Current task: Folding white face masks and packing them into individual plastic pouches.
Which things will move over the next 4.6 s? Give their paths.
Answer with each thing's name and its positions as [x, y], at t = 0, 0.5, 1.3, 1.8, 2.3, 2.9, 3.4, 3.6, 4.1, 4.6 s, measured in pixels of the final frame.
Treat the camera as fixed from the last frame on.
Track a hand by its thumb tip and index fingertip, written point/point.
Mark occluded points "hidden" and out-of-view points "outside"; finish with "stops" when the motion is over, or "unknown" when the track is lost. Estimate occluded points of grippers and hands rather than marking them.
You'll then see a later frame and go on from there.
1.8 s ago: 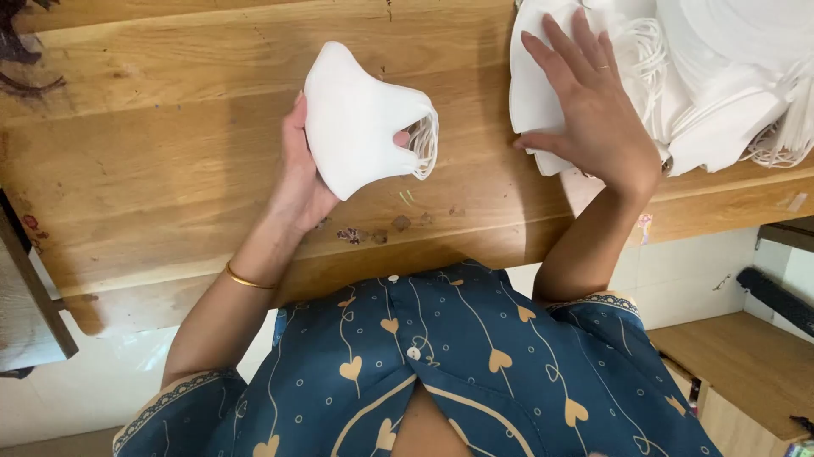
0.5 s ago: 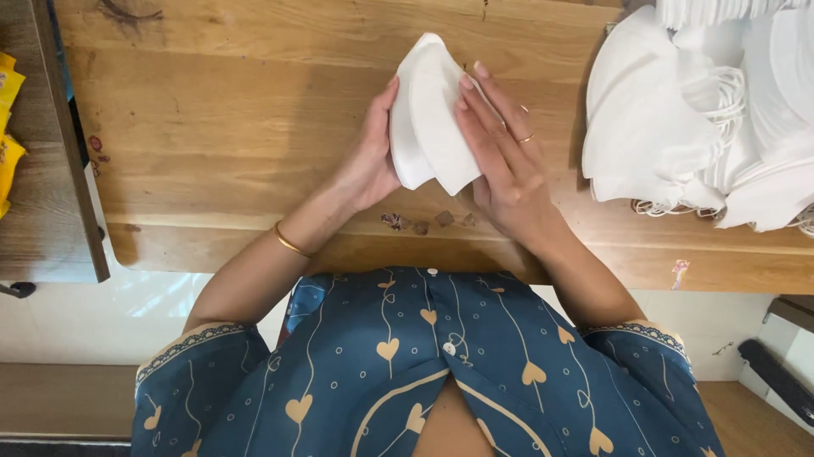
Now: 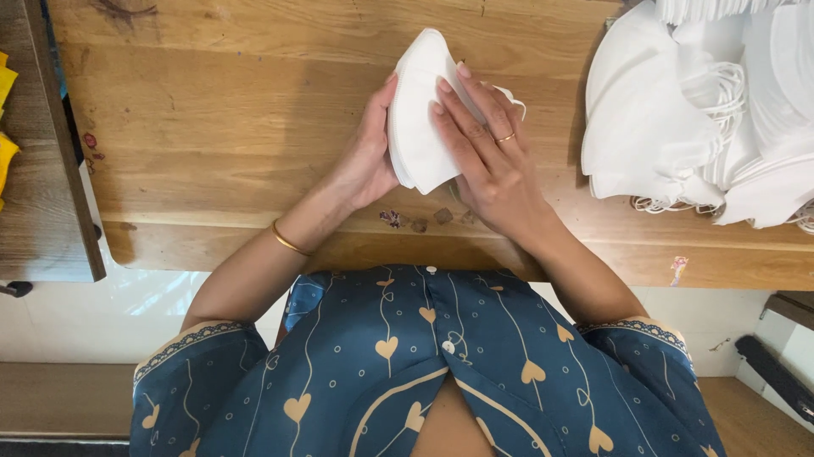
stack of white face masks: [420, 121] [425, 113] [435, 120] [441, 121] [437, 117] [443, 113] [436, 110] [437, 106] [431, 104] [441, 111]
white face mask: [642, 124] [642, 124] [642, 124] [642, 124] [642, 124] [642, 124] [642, 124] [660, 116] [703, 95] [569, 66]
left hand: [393, 76]/[446, 73] [390, 75]/[437, 65] [406, 86]/[451, 83] [445, 141]/[460, 104] [427, 110]/[445, 97] [424, 92]/[456, 70] [418, 88]/[454, 70] [407, 76]/[453, 66] [380, 66]/[437, 60] [393, 74]/[441, 67]
right hand: [450, 134]/[434, 108] [411, 168]/[428, 107] [404, 190]/[436, 96] [406, 187]/[445, 94] [405, 172]/[445, 93] [557, 180]/[593, 64] [595, 168]/[633, 66] [616, 135]/[655, 66] [724, 77]/[734, 76] [586, 95]/[579, 54]

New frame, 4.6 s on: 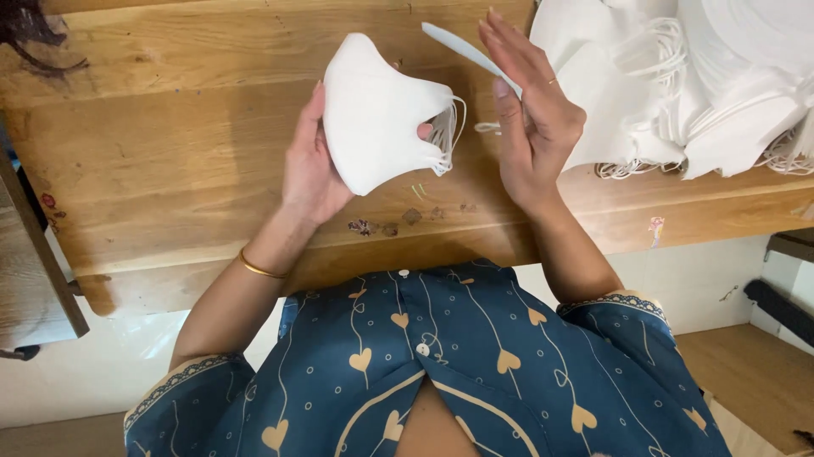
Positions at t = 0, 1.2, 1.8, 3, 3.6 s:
stack of white face masks: [380, 116] [364, 126] [368, 120] [371, 123] [375, 121]
white face mask: [473, 57] [380, 110] [374, 112] hidden hidden
left hand: [322, 89]/[375, 72] [328, 89]/[372, 69] [327, 91]/[373, 70] [336, 98]/[378, 77] [386, 143]/[401, 108]
right hand: [502, 81]/[486, 42] [400, 149]/[370, 128] [392, 150]/[358, 137] [362, 187]/[369, 109] [357, 187]/[372, 98]

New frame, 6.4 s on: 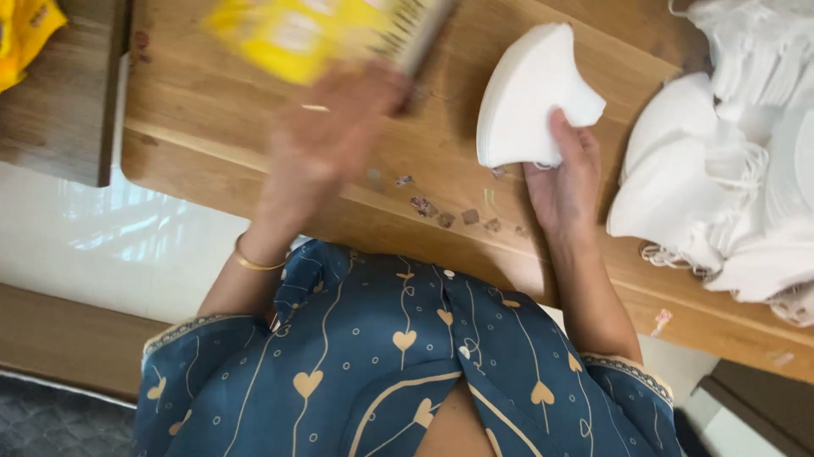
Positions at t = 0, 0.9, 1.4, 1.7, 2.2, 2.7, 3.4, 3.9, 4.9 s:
stack of white face masks: [534, 98] [556, 116] [515, 151] [512, 145] [532, 143] [539, 130] [579, 138] [568, 145] [544, 159]
yellow plastic pouch: [324, 28] [431, 65] [446, 54] [467, 48] [458, 78] [461, 87] [511, 95] [544, 104] [485, 177]
left hand: [362, 109]/[394, 87] [462, 111]/[474, 105] [470, 78]/[460, 96] [487, 78]/[479, 84] [492, 131]/[496, 119] [490, 140]/[493, 141] [551, 160]/[559, 146] [536, 206]/[622, 162] [525, 149]/[520, 160]
right hand: [559, 111]/[549, 88] [580, 120]/[569, 106] [534, 145]/[529, 96] [530, 142]/[525, 114] [549, 131]/[550, 150] [547, 145]/[553, 137] [567, 127]/[560, 105] [618, 139]/[571, 116] [529, 166]/[552, 148]

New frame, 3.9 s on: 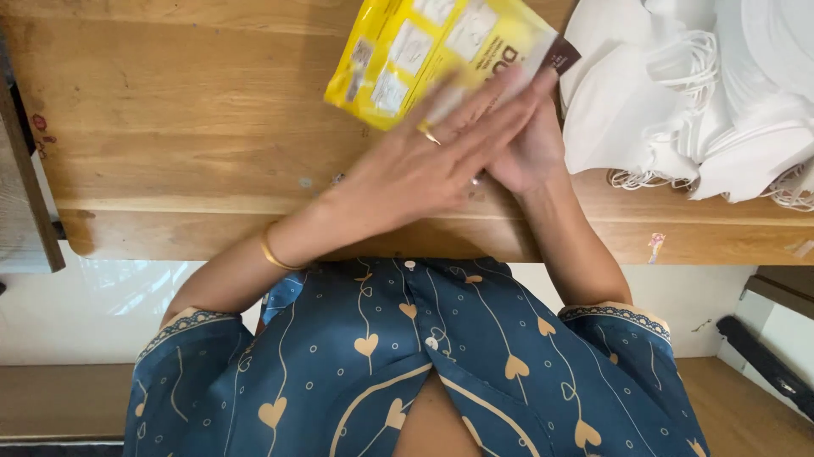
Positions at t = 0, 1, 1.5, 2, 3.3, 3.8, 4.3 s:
stack of white face masks: [485, 96] [462, 118] hidden hidden hidden hidden hidden
yellow plastic pouch: [443, 61] [408, 154] [415, 127] [415, 127] [415, 169] [391, 123] [422, 137]
left hand: [471, 170]/[535, 100] [431, 116]/[434, 128] [408, 82]/[423, 87] [407, 76]/[417, 96] [425, 104]/[425, 95] [379, 40]/[374, 28] [424, 96]/[403, 96]
right hand: [532, 75]/[479, 65] [457, 128]/[472, 104] [439, 132]/[474, 90] [456, 106]/[475, 94] [438, 128]/[455, 135] [444, 130]/[464, 134] [457, 106]/[472, 103]

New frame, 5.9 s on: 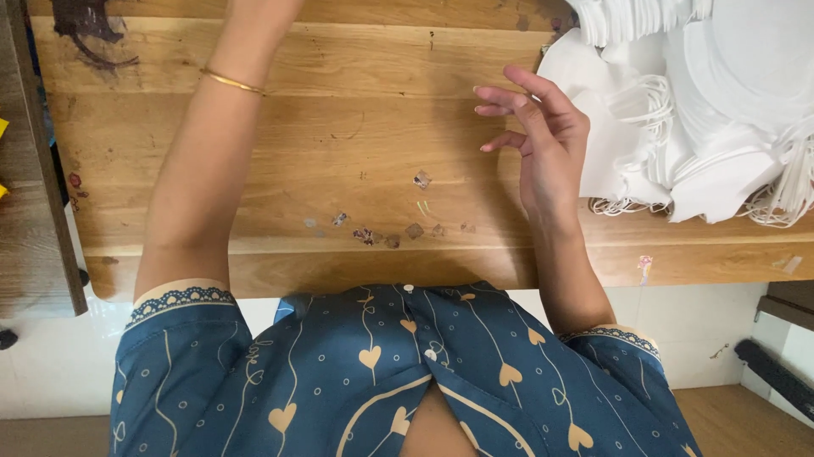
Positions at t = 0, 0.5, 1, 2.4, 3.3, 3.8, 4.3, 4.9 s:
white face mask: [603, 140] [603, 140] [576, 127] [384, 126] [373, 105] [368, 109] [379, 119] [373, 155]
white face mask: hidden hidden hidden [547, 110] [547, 110] [556, 87] [491, 85] [385, 128]
right hand: [516, 97]/[507, 73] [604, 82]/[596, 72] [582, 175]/[568, 109] [377, 172]/[369, 147] [509, 160]/[532, 73] [556, 131]/[542, 86] [498, 102]/[501, 63] [390, 157]/[384, 129]

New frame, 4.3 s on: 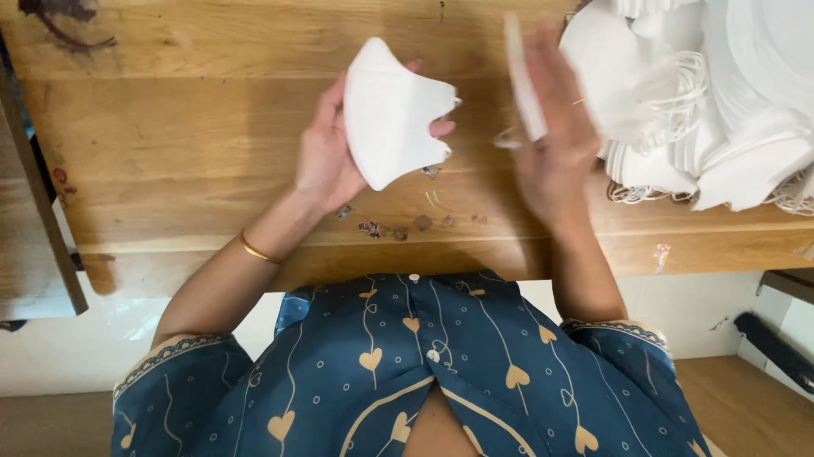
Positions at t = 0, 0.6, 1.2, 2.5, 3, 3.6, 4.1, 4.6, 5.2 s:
white face mask: [392, 114] [384, 150] [381, 144] [403, 131] [402, 118] [401, 115] [399, 113] [394, 114] [376, 147]
white face mask: [524, 79] [402, 130] [391, 126] [405, 128] [405, 118] [405, 115] [401, 113] [391, 115] hidden
white face mask: [613, 70] [613, 70] [613, 70] [613, 70] [613, 70] [613, 70] [597, 73] [543, 73] [401, 119]
left hand: [348, 74]/[420, 66] [370, 99]/[421, 90] [360, 92]/[409, 82] [394, 112]/[422, 99] [383, 97]/[428, 76] [382, 93]/[428, 72] [351, 73]/[426, 70] [345, 75]/[420, 71] [358, 87]/[422, 79]
right hand: [524, 91]/[532, 49] [404, 156]/[397, 125] [369, 208]/[380, 127] [395, 204]/[405, 119] [541, 133]/[589, 40] [558, 123]/[590, 48] [618, 114]/[590, 58] [553, 89]/[542, 48] [424, 143]/[395, 128]

